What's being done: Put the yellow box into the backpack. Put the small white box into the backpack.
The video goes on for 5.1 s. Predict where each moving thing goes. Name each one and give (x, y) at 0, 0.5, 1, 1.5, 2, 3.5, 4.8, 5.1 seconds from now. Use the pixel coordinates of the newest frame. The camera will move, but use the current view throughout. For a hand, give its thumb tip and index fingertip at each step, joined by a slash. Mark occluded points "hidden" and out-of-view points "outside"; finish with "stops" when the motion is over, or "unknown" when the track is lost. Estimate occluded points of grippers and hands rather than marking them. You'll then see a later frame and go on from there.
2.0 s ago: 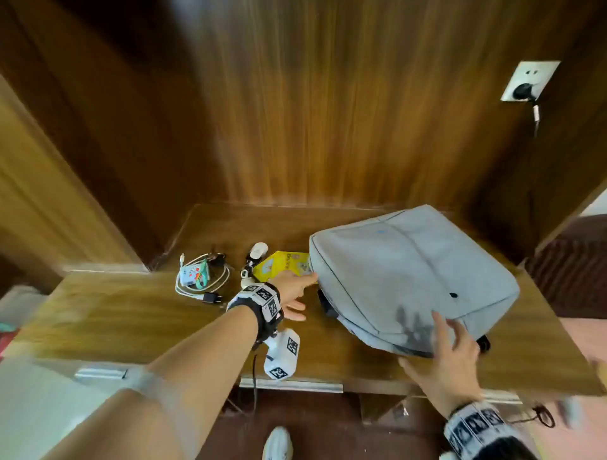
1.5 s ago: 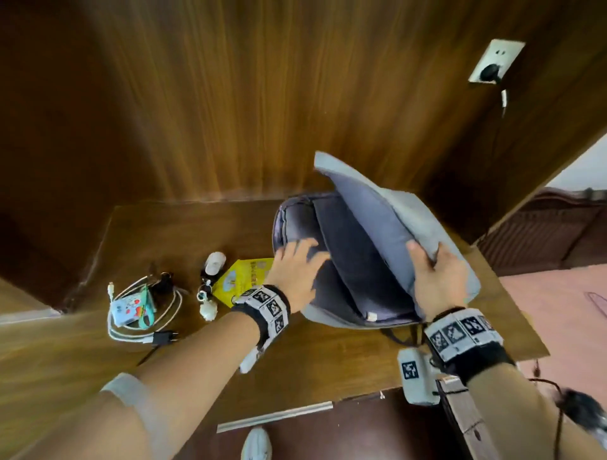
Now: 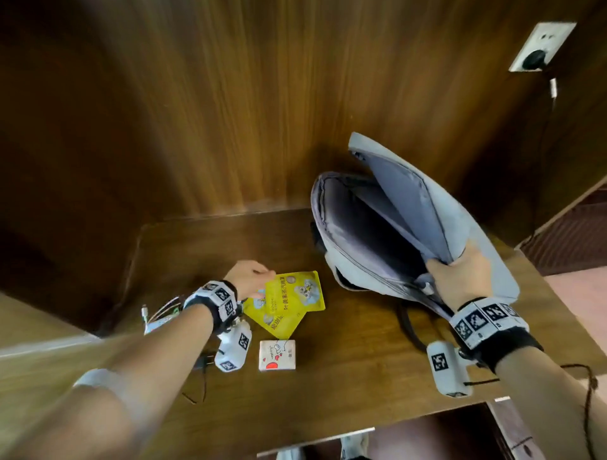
gray backpack: (410, 232) (423, 223) (419, 217) (425, 233) (418, 235) (391, 234) (398, 243) (369, 239)
yellow packets: (286, 302) (301, 297) (259, 169) (378, 246) hidden hidden hidden hidden
small white box with colorful print: (163, 332) (163, 332) hidden hidden hidden (137, 305) hidden hidden
left hand: (278, 271)/(270, 274) (296, 303)/(271, 272) (249, 175)/(252, 165) (366, 235)/(337, 200) (301, 253)/(297, 248) (146, 325)/(128, 298) (221, 236)/(221, 235) (243, 299)/(221, 286)
right hand: (433, 260)/(442, 254) (477, 264)/(485, 256) (472, 257)/(479, 245) (467, 261)/(474, 245) (455, 266)/(460, 256) (408, 258)/(421, 249) (413, 270)/(417, 263) (392, 269)/(398, 260)

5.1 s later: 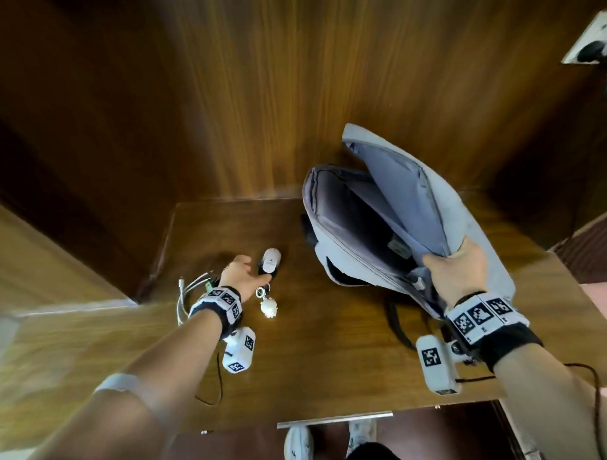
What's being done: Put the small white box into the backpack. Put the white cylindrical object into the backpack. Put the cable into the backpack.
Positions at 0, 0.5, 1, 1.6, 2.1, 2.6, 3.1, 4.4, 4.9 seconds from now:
gray backpack: (403, 226) (449, 200) (411, 223) (424, 245) (394, 233) (367, 229) (366, 228) (387, 236) (422, 222)
white cylindrical keychain with charm: (269, 270) (280, 263) (320, 154) (424, 263) hidden hidden hidden hidden hidden
coiled white cable with teal key strap: (193, 296) (193, 296) (193, 296) (193, 296) (193, 296) (221, 297) (226, 295) (367, 244) (414, 233)
left hand: (272, 277)/(251, 264) (277, 279)/(268, 272) (313, 177)/(333, 157) (409, 260)/(419, 247) (207, 267)/(176, 266) (232, 286)/(189, 291) (222, 279)/(218, 272) (333, 226)/(337, 227) (398, 240)/(378, 247)
right hand: (427, 256)/(434, 247) (503, 246)/(509, 235) (445, 257)/(449, 243) (472, 273)/(477, 255) (426, 267)/(429, 254) (409, 265)/(414, 257) (400, 264)/(401, 251) (427, 265)/(431, 248) (488, 231)/(502, 211)

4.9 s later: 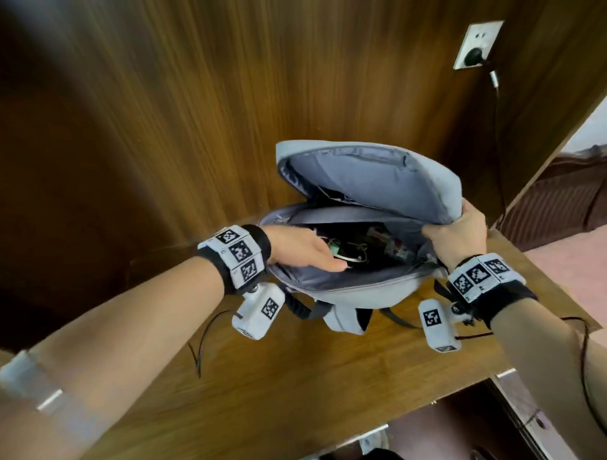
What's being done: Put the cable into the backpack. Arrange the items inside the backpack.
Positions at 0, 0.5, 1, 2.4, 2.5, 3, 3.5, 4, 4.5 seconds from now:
gray backpack: (365, 232) (363, 234) (354, 243) (352, 260) (351, 263) (350, 261) (340, 257) (354, 260) (347, 270)
white cylindrical keychain with charm: hidden hidden hidden hidden hidden hidden hidden (390, 256) (386, 271)
left hand: (343, 257)/(329, 265) (359, 239)/(365, 248) (359, 261)/(352, 260) (385, 264)/(371, 249) (387, 262)/(374, 252) (363, 277)/(360, 269) (361, 273)/(363, 240) (386, 253)/(386, 253) (395, 283)/(385, 270)
right hand: (423, 229)/(430, 208) (428, 224)/(434, 202) (422, 218)/(420, 199) (421, 226)/(414, 211) (418, 227)/(411, 213) (416, 232)/(412, 216) (411, 230)/(400, 212) (420, 237)/(418, 219) (408, 254)/(403, 238)

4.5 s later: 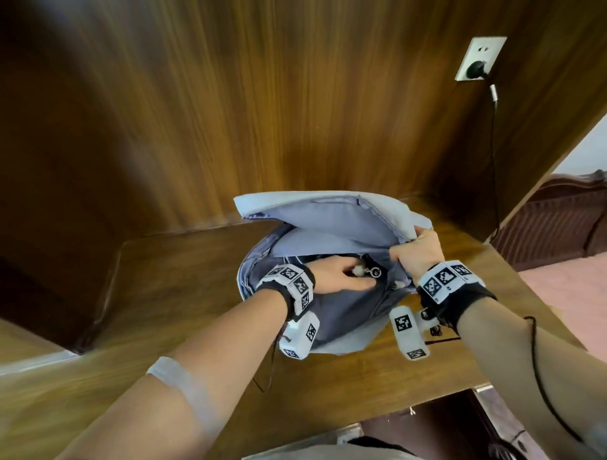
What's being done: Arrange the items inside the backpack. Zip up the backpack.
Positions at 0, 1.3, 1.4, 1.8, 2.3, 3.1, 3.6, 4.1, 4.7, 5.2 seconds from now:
gray backpack: (330, 267) (330, 270) (327, 268) (319, 272) (319, 277) (305, 230) (297, 234) (285, 230) (288, 234) (290, 229)
left hand: (374, 282)/(368, 270) (275, 300)/(274, 284) (259, 277)/(264, 256) (293, 170)/(291, 160) (307, 176)/(294, 163) (272, 165)/(273, 149) (292, 160)/(282, 148) (194, 236)/(197, 226) (198, 260)/(198, 258) (197, 111)/(213, 103)
right hand: (391, 256)/(388, 240) (407, 322)/(407, 331) (419, 303)/(414, 307) (407, 229)/(406, 217) (401, 268)/(398, 283) (393, 243)/(398, 247) (344, 91)/(356, 118) (361, 104)/(363, 130) (365, 105)/(369, 137) (352, 79)/(354, 113)

